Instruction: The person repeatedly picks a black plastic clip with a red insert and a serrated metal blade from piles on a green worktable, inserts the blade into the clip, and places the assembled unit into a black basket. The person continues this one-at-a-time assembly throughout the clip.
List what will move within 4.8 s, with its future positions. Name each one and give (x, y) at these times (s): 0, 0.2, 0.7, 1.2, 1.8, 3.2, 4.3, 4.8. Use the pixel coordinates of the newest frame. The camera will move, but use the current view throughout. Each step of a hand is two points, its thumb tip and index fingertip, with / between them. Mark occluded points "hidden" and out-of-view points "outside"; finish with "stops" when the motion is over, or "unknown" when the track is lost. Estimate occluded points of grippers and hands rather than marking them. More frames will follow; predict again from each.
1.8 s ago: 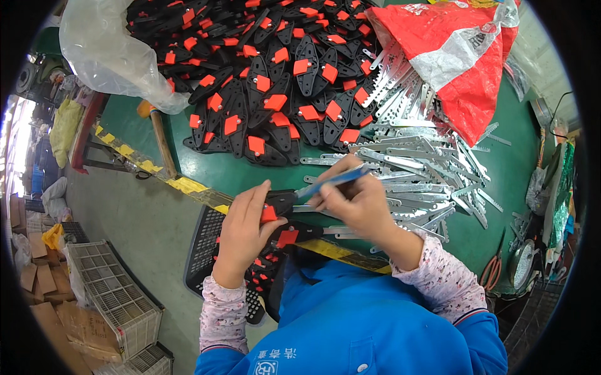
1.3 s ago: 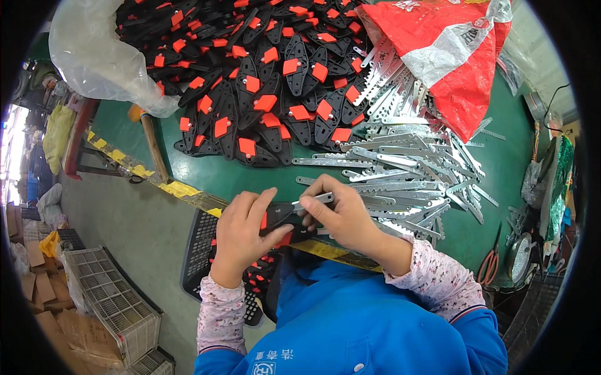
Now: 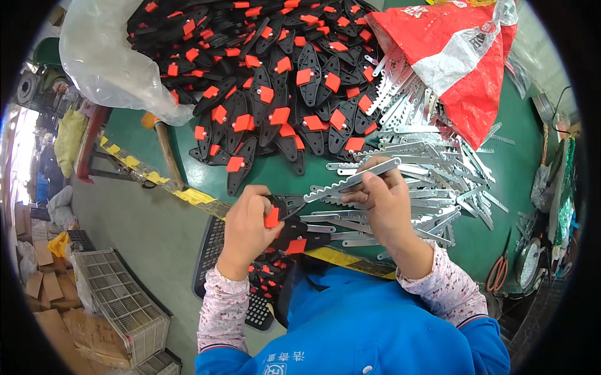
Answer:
black clip with red insert: (297, 244) (297, 244) (297, 244) (286, 250) hidden hidden hidden hidden
black clip with red insert: (275, 211) (275, 210) (284, 217) (287, 239) hidden hidden hidden hidden
black clip with red insert: (240, 165) (240, 165) (240, 165) (240, 165) (239, 164) (300, 247) stops
black clip with red insert: hidden hidden hidden hidden hidden hidden (266, 190) (272, 203)
serrated metal blade: (353, 180) (351, 183) (343, 198) (307, 232) hidden hidden hidden hidden
serrated metal blade: hidden hidden hidden hidden (330, 190) (342, 247) (346, 243) (346, 243)
left hand: (277, 220)/(263, 210) (285, 217)/(268, 201) (290, 232)/(282, 198) (290, 257)/(284, 222) (249, 173)/(228, 156) (302, 257)/(307, 232) (251, 188)/(269, 164) (267, 217)/(263, 188)
right hand: (364, 173)/(360, 164) (363, 175)/(360, 169) (329, 203)/(325, 199) (338, 205)/(340, 189) (347, 201)/(346, 197) (339, 217)/(338, 208) (359, 207)/(359, 195) (352, 207)/(352, 197)

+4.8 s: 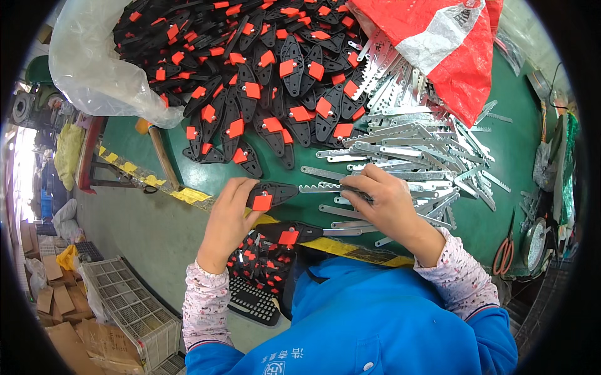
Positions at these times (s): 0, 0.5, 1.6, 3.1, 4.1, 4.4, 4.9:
black clip with red insert: (266, 196) (275, 207) (281, 219) hidden hidden hidden hidden
black clip with red insert: (245, 157) (245, 157) (245, 157) (286, 209) (277, 227) hidden hidden
black clip with red insert: hidden hidden hidden (233, 153) (233, 153) (233, 153) (273, 197)
serrated metal blade: (342, 232) (342, 232) (342, 232) (342, 232) (323, 232) hidden hidden
serrated metal blade: (334, 188) (325, 200) (324, 214) hidden hidden hidden hidden
serrated metal blade: hidden hidden hidden (332, 200) (303, 216) hidden hidden
serrated metal blade: hidden hidden hidden hidden hidden (335, 154) (329, 186)
left hand: (262, 211)/(256, 182) (276, 224)/(270, 188) (295, 227)/(289, 202) (279, 225)/(287, 190) (283, 250)/(282, 222) (244, 180)/(222, 158) (257, 200)/(253, 178)
right hand: (346, 195)/(345, 184) (333, 209)/(334, 197) (391, 183)/(393, 174) (331, 208)/(346, 197) (347, 179)/(348, 174) (344, 168)/(340, 162) (333, 195)/(331, 183)

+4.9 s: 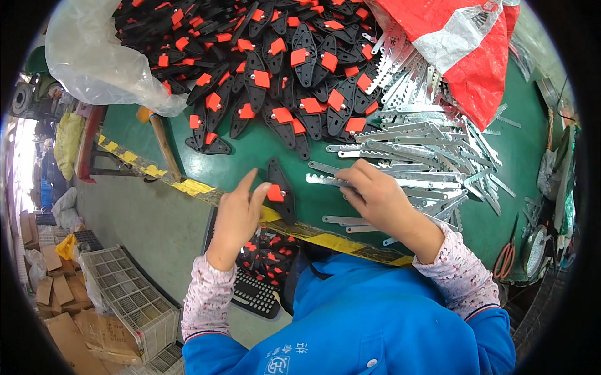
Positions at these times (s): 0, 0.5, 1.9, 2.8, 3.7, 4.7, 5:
black clip with red insert: (279, 191) (275, 200) (280, 219) (280, 219) hidden hidden hidden
black clip with red insert: (243, 114) (243, 114) (246, 114) (278, 186) (277, 223) stops
serrated metal blade: (338, 182) (339, 195) (325, 225) (325, 225) hidden hidden hidden
serrated metal blade: hidden hidden (366, 184) (367, 171) (341, 222) (328, 217) (328, 217)
serrated metal blade: hidden hidden hidden hidden hidden (322, 166) (347, 154)
left hand: (262, 193)/(258, 170) (274, 217)/(279, 182) (278, 129)/(251, 115) (264, 204)/(277, 165) (276, 239)/(277, 205) (246, 202)/(251, 168) (251, 208)/(252, 169)
right hand: (341, 191)/(341, 179) (348, 206)/(344, 192) (359, 192)/(363, 185) (372, 165)/(366, 162) (328, 221)/(327, 220) (333, 174)/(337, 172) (351, 146)/(353, 140)

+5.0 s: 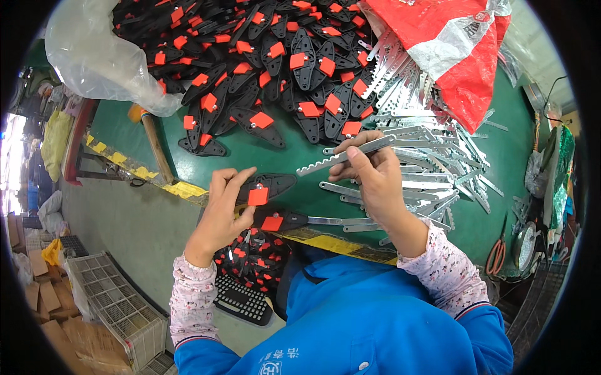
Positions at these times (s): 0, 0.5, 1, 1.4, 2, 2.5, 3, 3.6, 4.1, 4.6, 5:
black clip with red insert: (261, 189) (271, 189) (247, 192) (272, 191) (272, 191) (272, 191) (272, 191) (272, 191) hidden hidden hidden
black clip with red insert: (259, 126) (259, 126) (259, 126) (247, 152) (275, 186) (283, 190) (284, 188) hidden hidden hidden hidden
black clip with red insert: (308, 116) (308, 116) (308, 116) (308, 116) (308, 116) (308, 116) (308, 116) (304, 118) (287, 143) (281, 176) (279, 173)
serrated metal blade: (346, 156) (338, 172) (291, 200) (293, 202) (297, 203) (297, 203) hidden hidden hidden hidden hidden
serrated metal blade: hidden hidden hidden hidden (359, 156) (361, 154) (332, 175) (307, 198) stops
serrated metal blade: hidden hidden hidden hidden hidden hidden hidden hidden (368, 140) (361, 134) (353, 139)
left hand: (247, 210)/(250, 170) (274, 211)/(268, 171) (250, 210)/(250, 177) (264, 156)/(240, 135) (272, 197)/(276, 153) (288, 209)/(285, 165) (285, 205)/(286, 162) (274, 183)/(273, 161) (286, 159)/(272, 126) (283, 196)/(277, 156) (285, 195)/(277, 156)
right hand: (351, 147)/(351, 143) (321, 174)/(320, 171) (281, 168)/(282, 154) (264, 217)/(266, 198) (365, 141)/(366, 134) (372, 145)/(377, 137) (316, 178)/(321, 174) (303, 161)/(301, 152) (376, 159)/(377, 146) (380, 113)/(377, 112) (388, 119)/(374, 121)

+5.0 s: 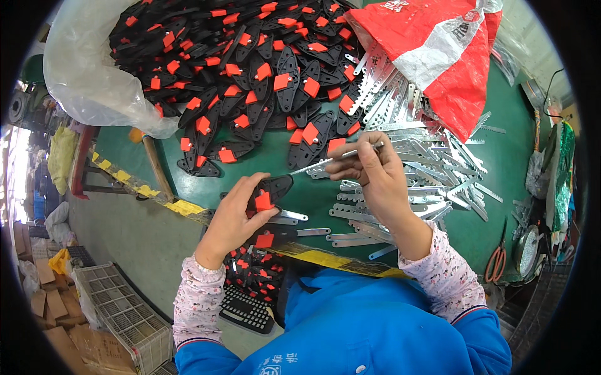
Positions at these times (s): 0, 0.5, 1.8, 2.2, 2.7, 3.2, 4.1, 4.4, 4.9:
black clip with red insert: (296, 143) (296, 143) (289, 150) (277, 226) (270, 213) (272, 211) (278, 231) stops
black clip with red insert: (314, 138) (314, 138) (313, 129) (300, 146) (300, 146) (300, 146) (300, 146) (299, 145) (269, 186)
serrated metal blade: (336, 158) (338, 179) hidden hidden hidden hidden hidden hidden hidden
serrated metal blade: hidden hidden hidden hidden (339, 165) (344, 171) (316, 226) stops
serrated metal blade: hidden hidden hidden hidden hidden hidden hidden (317, 178) (334, 168)
left hand: (275, 213)/(266, 176) (274, 223)/(272, 183) (265, 183)/(264, 150) (269, 232)/(280, 199) (284, 228)/(263, 198) (285, 225)/(266, 194) (290, 239)/(283, 212) (294, 166)/(279, 148) (262, 193)/(254, 183)
right hand: (370, 137)/(357, 139) (354, 165)/(341, 162) (299, 171)/(288, 145) (316, 208)/(309, 192) (341, 158)/(354, 138) (356, 161)/(367, 144) (322, 203)/(327, 191) (331, 184)/(329, 177) (346, 183)/(330, 165)

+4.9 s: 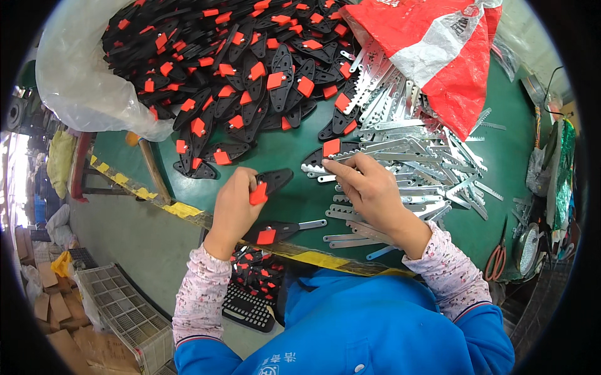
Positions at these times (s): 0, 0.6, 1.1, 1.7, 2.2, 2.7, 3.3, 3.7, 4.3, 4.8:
black clip with red insert: (264, 187) (278, 205) (275, 218) hidden hidden hidden hidden hidden hidden hidden
black clip with red insert: (329, 152) (329, 152) (329, 152) (300, 175) (279, 209) (280, 210) (282, 207) (285, 214) hidden hidden
black clip with red insert: hidden hidden hidden hidden hidden hidden hidden hidden (289, 175) (279, 207)
serrated metal blade: (329, 170) (321, 194) (319, 203) (317, 214) (317, 214) (317, 214) (317, 214) hidden hidden hidden
serrated metal blade: hidden hidden hidden hidden hidden (319, 197) (319, 201) (318, 208) (287, 222) (287, 222)
serrated metal blade: hidden hidden hidden hidden hidden hidden hidden hidden (328, 131) (318, 142)
left hand: (258, 194)/(250, 184) (284, 222)/(280, 188) (282, 229)/(276, 202) (303, 199)/(285, 147) (277, 223)/(274, 183) (279, 223)/(281, 186) (282, 223)/(284, 189) (288, 234)/(283, 201) (270, 216)/(266, 176) (266, 215)/(279, 177)
right hand: (343, 183)/(326, 166) (330, 201)/(326, 177) (305, 217)/(296, 195) (305, 161)/(303, 145) (347, 205)/(348, 199) (321, 195)/(321, 189) (323, 210)/(333, 202) (321, 179)/(317, 164) (312, 209)/(292, 200) (332, 140)/(327, 134)

